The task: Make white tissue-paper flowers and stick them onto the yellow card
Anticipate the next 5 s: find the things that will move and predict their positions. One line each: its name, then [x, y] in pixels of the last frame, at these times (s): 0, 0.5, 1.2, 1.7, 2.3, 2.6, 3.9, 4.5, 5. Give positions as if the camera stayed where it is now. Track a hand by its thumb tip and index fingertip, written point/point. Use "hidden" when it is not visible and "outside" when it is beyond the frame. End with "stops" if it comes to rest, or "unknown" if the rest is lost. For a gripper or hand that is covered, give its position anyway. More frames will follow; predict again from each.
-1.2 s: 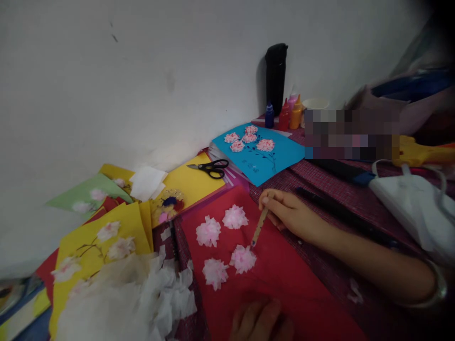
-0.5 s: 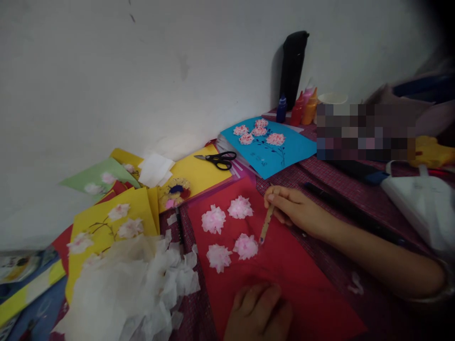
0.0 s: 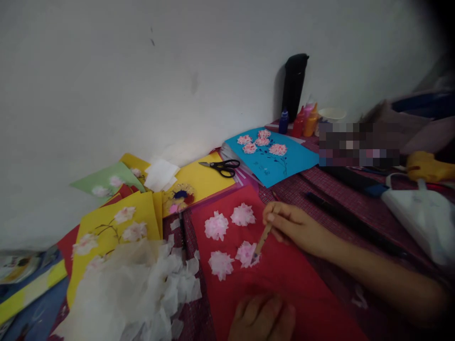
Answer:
wooden-handled paintbrush: [264, 237] [253, 246] [266, 240] [263, 241] [260, 241] [260, 229] [229, 216] [257, 242] [253, 242]
left hand: [292, 333]/[293, 310] [295, 334]/[292, 315] [289, 326]/[289, 312] [294, 340]/[294, 314] [290, 336]/[290, 317] outside/[292, 315] outside/[293, 315] [288, 331]/[293, 315] unknown
right hand: [266, 213]/[267, 225] [261, 236]/[259, 245] [271, 225]/[271, 237] [267, 224]/[268, 235] [267, 224]/[266, 232] [270, 206]/[267, 215] [234, 195]/[232, 205] [262, 225]/[261, 237] [260, 227]/[261, 240]

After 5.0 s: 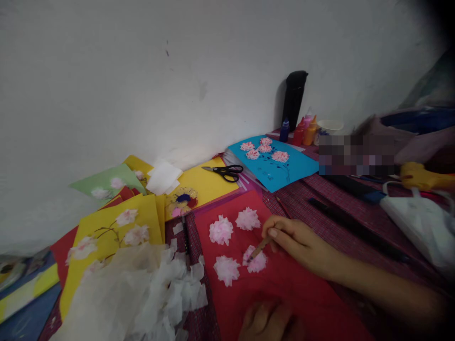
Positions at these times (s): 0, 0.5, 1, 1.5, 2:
wooden-handled paintbrush: [262, 244] [264, 244] [274, 236] [276, 237] [281, 235]
right hand: [270, 230]/[270, 243] [269, 229]/[268, 240] [277, 221]/[276, 232] [277, 219]/[277, 231] [280, 217]/[282, 229]

